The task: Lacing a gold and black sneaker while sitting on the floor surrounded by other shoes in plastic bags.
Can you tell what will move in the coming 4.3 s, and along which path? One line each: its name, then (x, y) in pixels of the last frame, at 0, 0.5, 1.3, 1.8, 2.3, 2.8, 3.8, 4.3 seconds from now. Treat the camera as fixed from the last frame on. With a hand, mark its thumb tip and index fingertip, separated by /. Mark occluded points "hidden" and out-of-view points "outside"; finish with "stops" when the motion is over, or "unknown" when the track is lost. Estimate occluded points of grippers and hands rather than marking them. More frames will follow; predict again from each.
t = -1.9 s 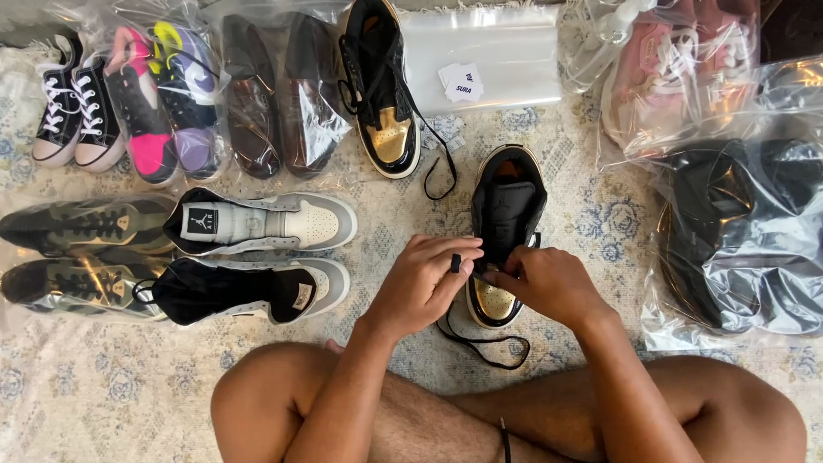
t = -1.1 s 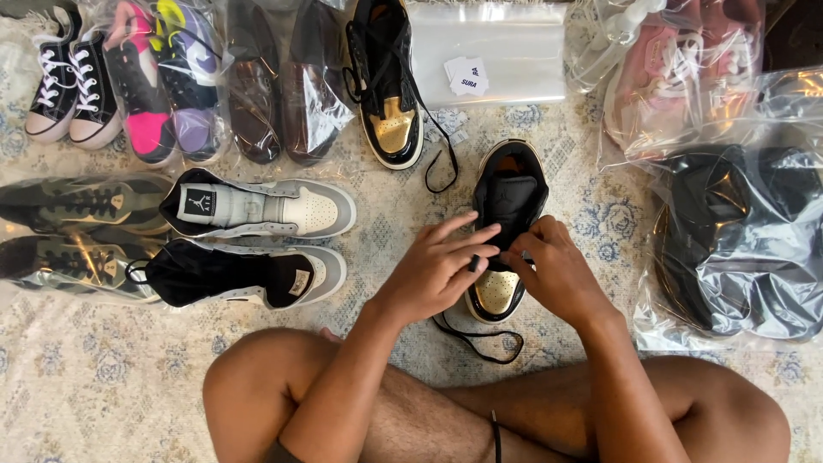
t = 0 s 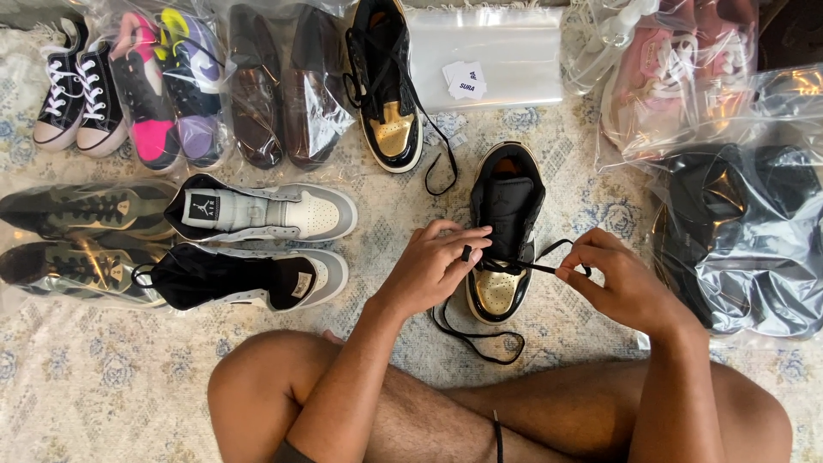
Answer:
gold and black sneaker: (503, 231) (503, 231) (503, 231) (501, 213) (503, 225) (498, 225) (508, 230) (520, 251)
black shoelace: (496, 264) (495, 264) (497, 267) (504, 258) (506, 260) (505, 253) (497, 272) (527, 282)
left hand: (479, 260)/(485, 251) (436, 261)/(430, 274) (473, 242)/(468, 251) (462, 245)/(460, 242) (460, 252)/(461, 247) (455, 248)/(454, 247) (472, 247)/(468, 261) (492, 269)/(481, 210)
right hand: (569, 279)/(564, 279) (554, 271)/(556, 270) (536, 271)/(539, 278) (587, 252)/(582, 269) (636, 245)/(620, 260) (689, 244)/(667, 270) (505, 235)/(552, 201) (576, 235)/(558, 233)

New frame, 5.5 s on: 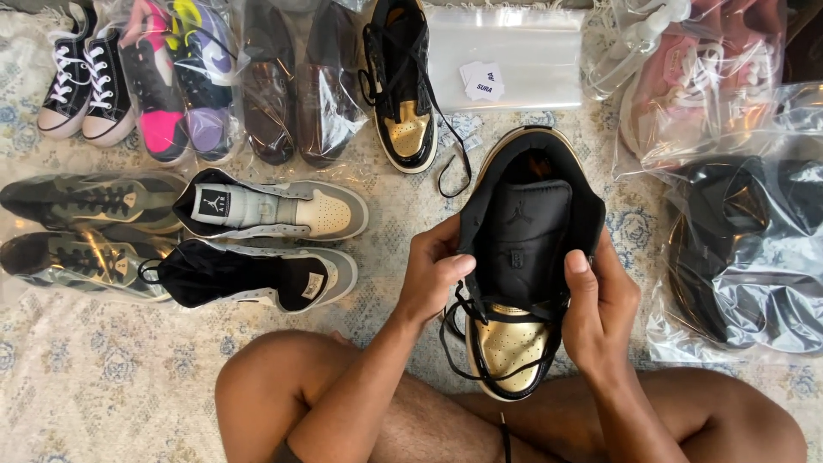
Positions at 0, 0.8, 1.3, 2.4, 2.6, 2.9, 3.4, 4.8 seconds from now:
gold and black sneaker: (525, 257) (515, 234) (508, 232) (494, 232) (496, 233) (499, 235) (503, 232) (510, 241)
black shoelace: (509, 314) (510, 296) (507, 289) (503, 282) (504, 281) (497, 292) (488, 302) (496, 298)
left hand: (473, 261)/(476, 213) (481, 263)/(457, 190) (484, 255)/(453, 186) (457, 247)/(445, 183) (459, 250)/(450, 185) (465, 250)/(453, 189) (471, 253)/(456, 188) (483, 257)/(463, 186)
right hand: (580, 256)/(590, 205) (563, 259)/(584, 217) (534, 272)/(541, 261) (573, 272)/(581, 271) (577, 269)/(583, 267) (524, 301)/(540, 288) (498, 328)/(503, 322) (578, 274)/(568, 193)

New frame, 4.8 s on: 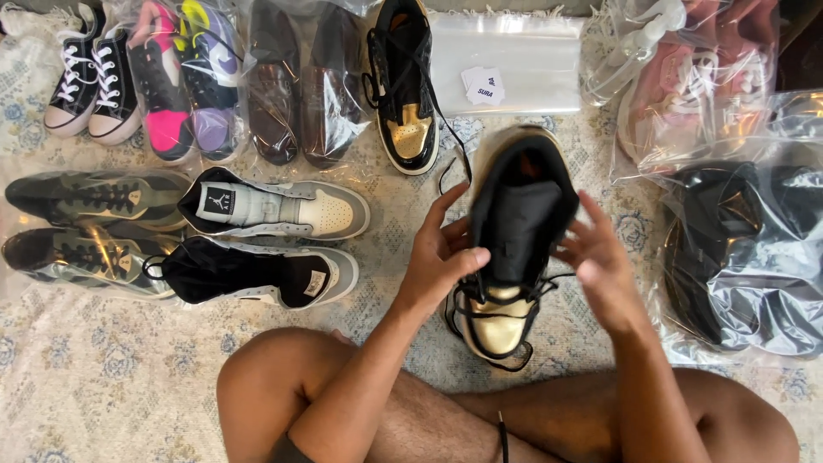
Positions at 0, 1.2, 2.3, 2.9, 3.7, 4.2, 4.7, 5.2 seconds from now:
gold and black sneaker: (513, 240) (549, 233) (543, 259) (538, 256) (519, 245) (521, 245) (520, 246) (505, 243)
black shoelace: (499, 297) (526, 269) (548, 295) (522, 310) (499, 298) (494, 301) (495, 303) (500, 288)
left hand: (487, 256)/(467, 186) (504, 298)/(526, 240) (528, 271)/(500, 205) (514, 255)/(480, 195) (496, 267)/(489, 218) (499, 270)/(491, 220) (498, 269)/(492, 222) (486, 257)/(484, 215)
right hand: (581, 273)/(571, 193) (558, 242)/(558, 221) (597, 233)/(557, 229) (585, 246)/(549, 236) (566, 272)/(569, 275) (518, 298)/(526, 296) (520, 305)/(524, 302) (547, 292)/(544, 288)

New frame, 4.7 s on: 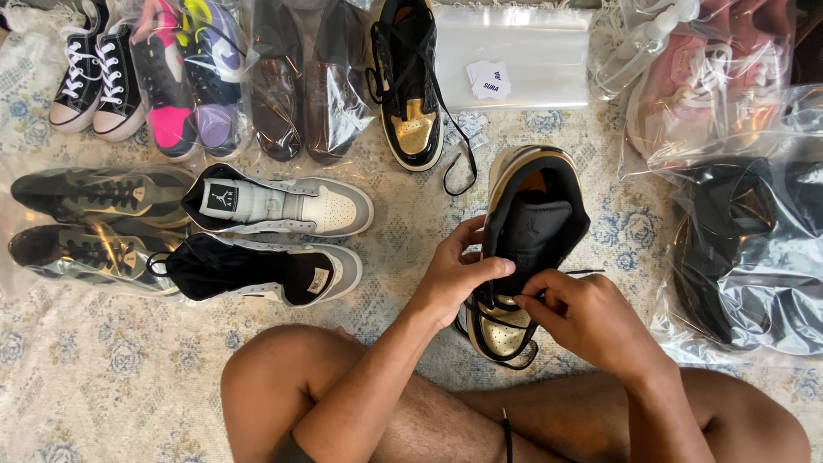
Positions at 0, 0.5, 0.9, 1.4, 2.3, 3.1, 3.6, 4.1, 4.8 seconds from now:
gold and black sneaker: (527, 247) (512, 244) (507, 239) (515, 243) (521, 251) (513, 246) (528, 250) (527, 251) (510, 240)
black shoelace: (502, 305) (506, 289) (498, 290) (494, 291) (504, 305) (512, 285) (505, 295) (506, 297) (502, 287)
left hand: (504, 270)/(499, 222) (493, 258)/(491, 216) (488, 252)/(485, 214) (495, 256)/(491, 218) (505, 259)/(497, 224) (488, 255)/(493, 229) (516, 267)/(500, 219) (505, 267)/(496, 220) (494, 258)/(485, 212)
right hand: (527, 306)/(531, 303) (554, 294)/(552, 290) (519, 309)/(516, 280) (513, 301)/(516, 298) (533, 302)/(530, 296) (566, 288)/(561, 282) (527, 292)/(521, 290) (533, 289)/(527, 289) (527, 292)/(533, 279)

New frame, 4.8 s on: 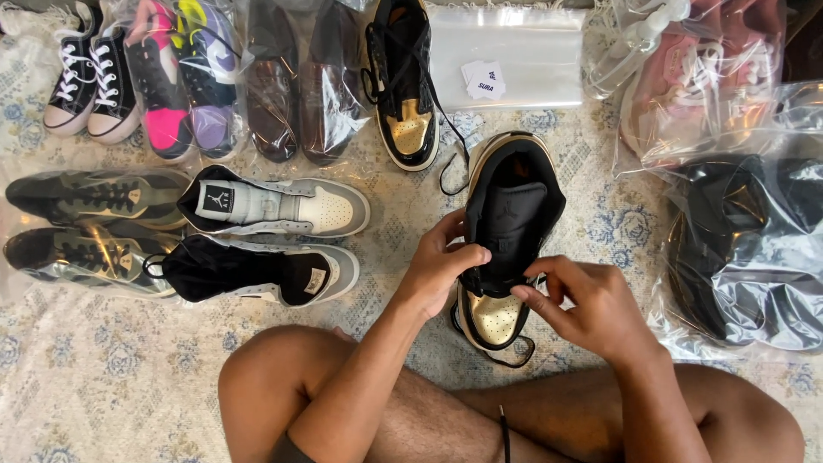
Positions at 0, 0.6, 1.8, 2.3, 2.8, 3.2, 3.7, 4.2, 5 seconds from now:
black shoelace: (499, 286) (500, 280) (495, 276) stops
left hand: (490, 256)/(481, 211) (485, 251)/(475, 209) (506, 239)/(486, 223) (476, 273)/(470, 220) (479, 277)/(462, 233) (475, 269)/(470, 239) (465, 267)/(468, 244) (465, 263)/(460, 271) (472, 276)/(466, 275)
right hand: (524, 291)/(530, 277) (536, 289)/(526, 282) (518, 279)/(540, 227) (531, 283)/(536, 242) (531, 279)/(538, 242) (542, 255)/(540, 250) (541, 261)/(540, 261) (536, 270)/(531, 274) (525, 272)/(523, 272)

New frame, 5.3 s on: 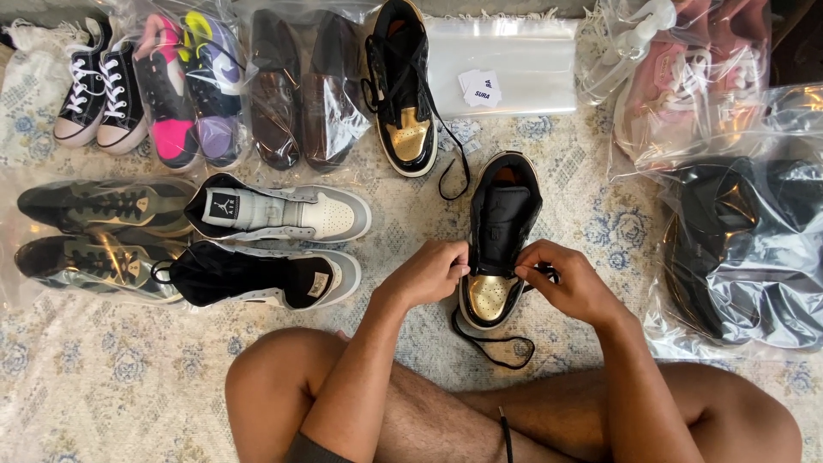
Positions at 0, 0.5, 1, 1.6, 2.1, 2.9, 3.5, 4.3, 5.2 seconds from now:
black shoelace: (492, 270) (492, 269) (500, 266) (498, 269) (506, 267) (527, 266) (434, 312) (481, 266) (495, 270)
left hand: (461, 268)/(453, 275) (466, 275)/(462, 274) (470, 275)/(462, 293) (457, 275)/(447, 287) (424, 279)/(431, 288) (439, 316)/(423, 310) (598, 394)/(605, 383) (579, 393)/(582, 393) (472, 268)/(467, 273)
right hand: (522, 272)/(522, 275) (521, 269)/(517, 269) (554, 264)/(556, 289) (555, 307)/(539, 298) (616, 296)/(605, 292) (720, 271)/(694, 279) (422, 321)/(412, 313) (515, 312)/(506, 289) (524, 269)/(524, 270)

